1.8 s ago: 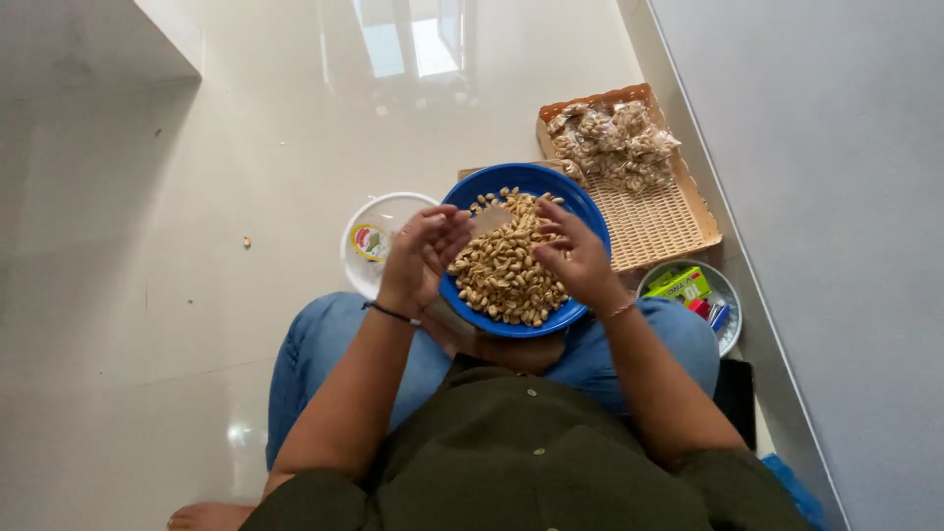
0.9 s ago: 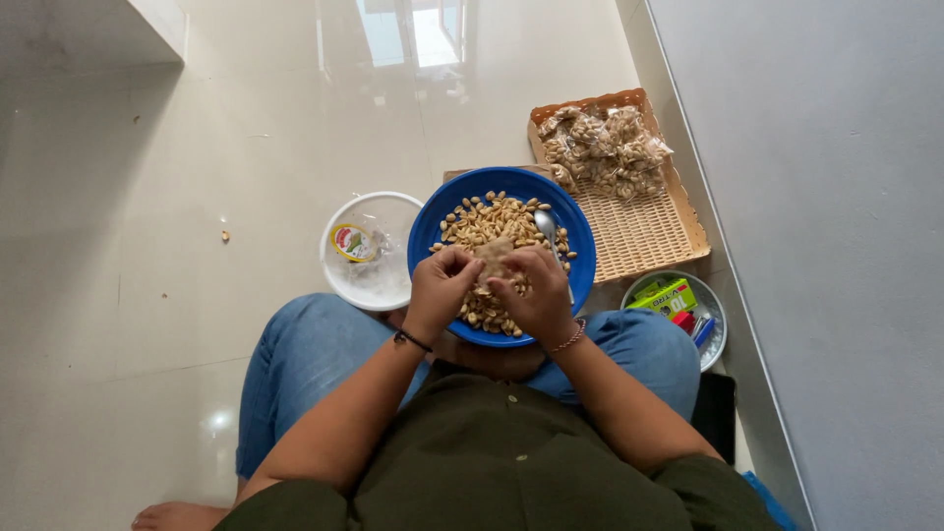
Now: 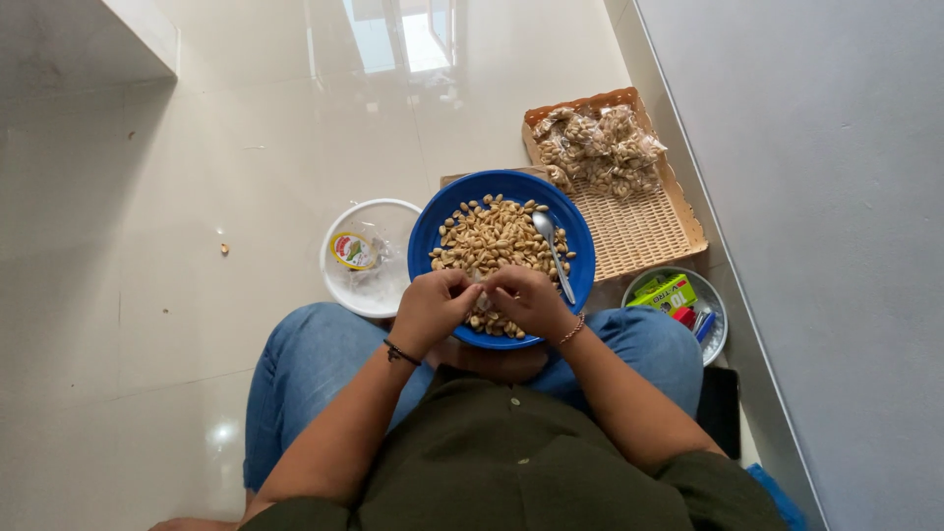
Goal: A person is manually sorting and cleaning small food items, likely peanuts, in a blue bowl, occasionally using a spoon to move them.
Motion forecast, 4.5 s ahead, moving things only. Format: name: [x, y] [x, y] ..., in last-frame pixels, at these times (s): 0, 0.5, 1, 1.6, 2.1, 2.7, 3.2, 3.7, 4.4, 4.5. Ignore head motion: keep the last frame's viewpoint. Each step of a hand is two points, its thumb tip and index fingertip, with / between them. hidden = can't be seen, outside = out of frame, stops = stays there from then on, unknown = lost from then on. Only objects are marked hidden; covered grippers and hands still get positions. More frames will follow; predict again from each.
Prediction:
metal spoon: [553, 252] [553, 252] [553, 252] [553, 252] [553, 252] [553, 252] [551, 257] [560, 252] [576, 262] [570, 268]
small clear plastic bag: [481, 294] [478, 295] [479, 296] [483, 294] [469, 285] stops
left hand: [476, 291]/[472, 301] [488, 308]/[492, 245] [480, 295]/[489, 266] [480, 298]/[481, 264] [482, 295]/[477, 257] [483, 293]/[474, 256] stops
right hand: [488, 290]/[484, 289] [496, 288]/[476, 283] [482, 297]/[485, 292] [543, 299]/[552, 280] [581, 330]/[579, 297] [576, 312]/[577, 297] [569, 308]/[580, 299] [589, 286]/[589, 282] [619, 243]/[615, 248] [605, 244]/[593, 248]

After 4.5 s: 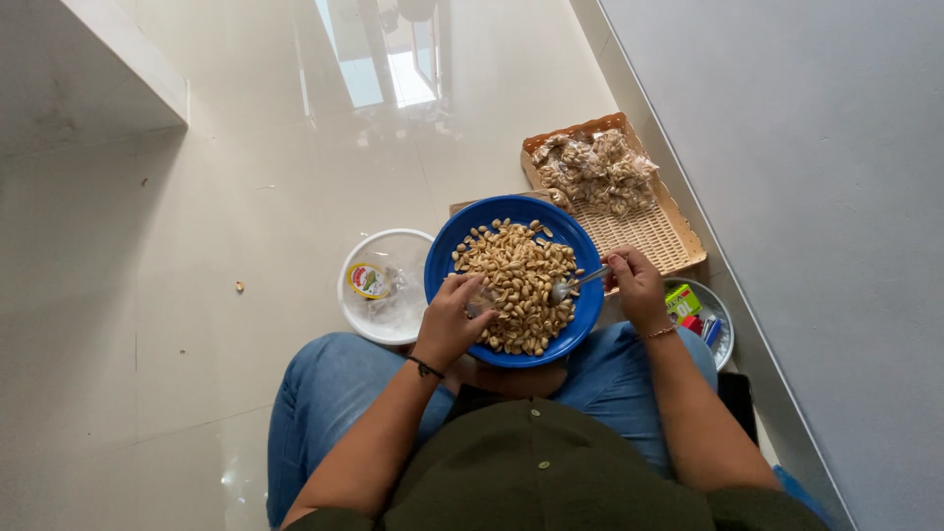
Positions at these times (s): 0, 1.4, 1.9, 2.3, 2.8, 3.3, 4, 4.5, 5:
metal spoon: [587, 277] [584, 274] [602, 256] [598, 233] [523, 268] [599, 257] [595, 252] [585, 257] [554, 311]
small clear plastic bag: [479, 301] [478, 299] [492, 261] [505, 263] [504, 268] [496, 266] [501, 270] [494, 267] [494, 266]
left hand: [494, 312]/[483, 274] [491, 307]/[480, 269] [502, 271]/[487, 232] [520, 274]/[504, 236] [522, 275]/[507, 242] [513, 275]/[498, 242] [514, 277]/[500, 247] [507, 277]/[492, 251] [502, 275]/[497, 249]
right hand: [613, 253]/[602, 258] [585, 267]/[572, 270] [626, 245]/[607, 249] [614, 218]/[595, 224] [527, 259]/[532, 261] [602, 246]/[600, 261] [615, 240]/[596, 245] [591, 252]/[578, 251] [575, 322]/[557, 318]

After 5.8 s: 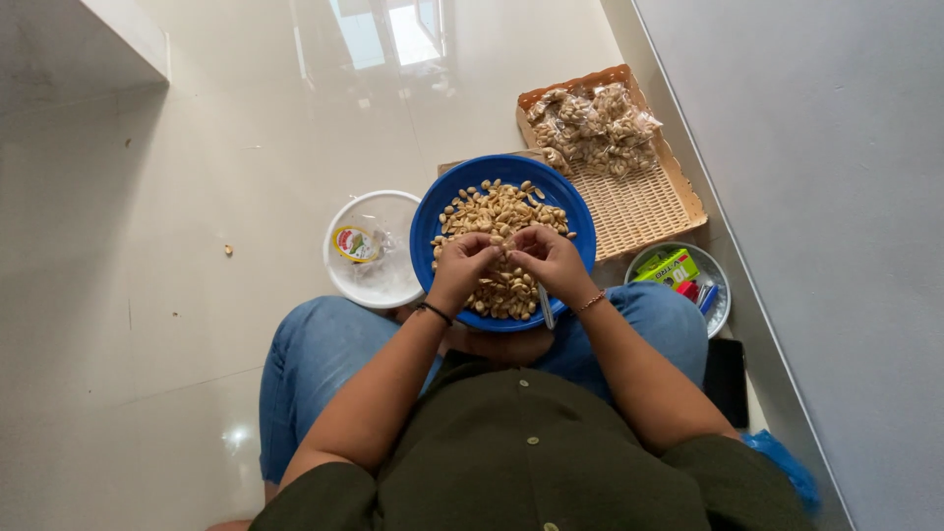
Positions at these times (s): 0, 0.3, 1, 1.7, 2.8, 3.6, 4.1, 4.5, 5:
small clear plastic bag: [503, 258] [504, 261] [502, 264] [504, 272] [510, 276] stops
left hand: [499, 249]/[498, 243] [497, 249]/[501, 247] [494, 250]/[500, 249] [504, 258]/[505, 253] [510, 263]/[509, 254] [512, 263]/[512, 258] stops
right hand: [509, 256]/[513, 244] [510, 258]/[516, 249] [508, 262]/[513, 253] [508, 264]/[513, 257] [512, 265]/[514, 259] [520, 265]/[518, 264] [517, 263]/[515, 266] stops

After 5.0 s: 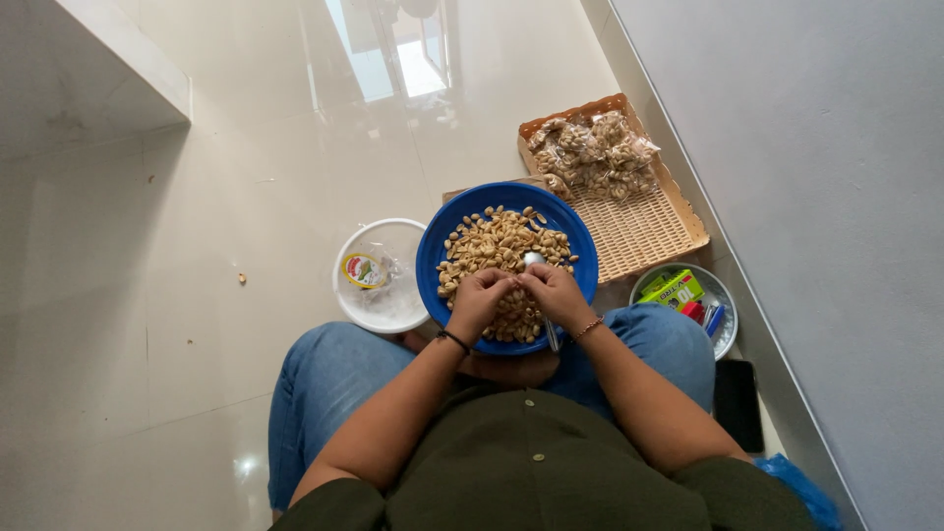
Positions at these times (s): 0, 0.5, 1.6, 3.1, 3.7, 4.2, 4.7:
small clear plastic bag: [513, 296] [513, 291] [510, 286] [682, 215] [697, 221] stops
left hand: [514, 283]/[516, 283] [508, 276]/[511, 276] [521, 290]/[515, 272] [397, 297]/[388, 275] [373, 327]/[370, 319] stops
right hand: [521, 278]/[522, 290] [524, 270]/[520, 278] [515, 276]/[520, 269] [693, 212]/[696, 213] [698, 221]/[707, 222] [694, 227]/[703, 216] [691, 233]/[703, 218]

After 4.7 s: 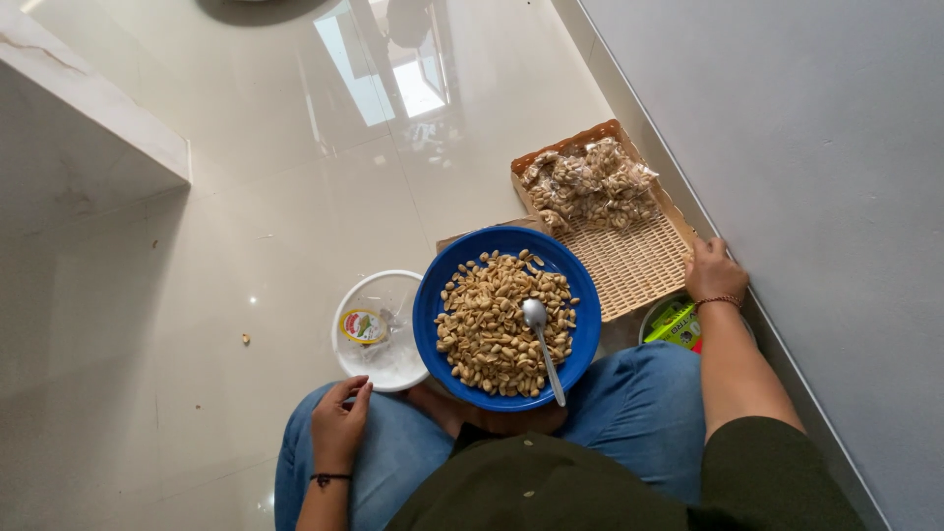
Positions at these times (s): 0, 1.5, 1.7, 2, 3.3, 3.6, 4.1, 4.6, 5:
small clear plastic bag: hidden [387, 337] [446, 343] [486, 355] [504, 374] [504, 369] [506, 358] [492, 354] [502, 374]
left hand: [368, 390]/[364, 380] [380, 330]/[371, 318] [431, 328]/[421, 316] [479, 345]/[472, 328] [507, 374]/[503, 350] [506, 380]/[501, 369] [501, 375]/[495, 378] [511, 381]/[506, 381] [505, 381]/[509, 347]
right hand: [690, 260]/[701, 243] [602, 280]/[602, 271] [523, 336]/[514, 317] [500, 350]/[496, 353] [509, 361]/[510, 373] [506, 368]/[508, 378] [511, 369]/[518, 373] [509, 372]/[502, 369] [509, 372]/[502, 371]

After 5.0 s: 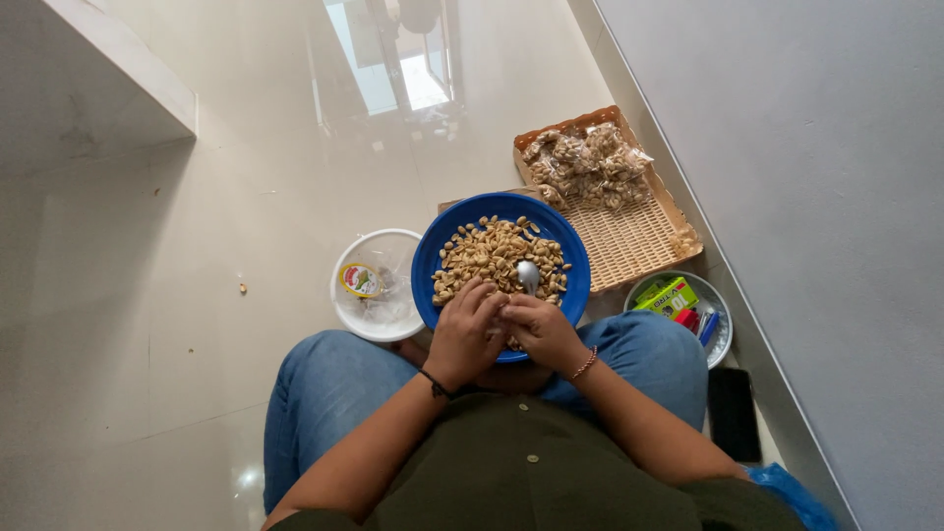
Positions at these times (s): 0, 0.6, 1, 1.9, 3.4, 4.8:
metal spoon: [531, 289] [531, 289] [531, 289] [541, 306] [541, 249] [575, 252]
small clear plastic bag: [497, 322] [488, 325] [488, 322] [478, 292] [495, 275] [489, 276]
left hand: [500, 329]/[507, 295] [490, 331]/[492, 313] [486, 323]/[479, 313] [483, 295]/[469, 288] [497, 280]/[489, 275] [497, 280]/[484, 272]
right hand: [504, 321]/[497, 320] [491, 333]/[493, 331] [502, 327]/[484, 317] [563, 351]/[543, 339] [585, 214]/[571, 223] [636, 231]/[619, 234]

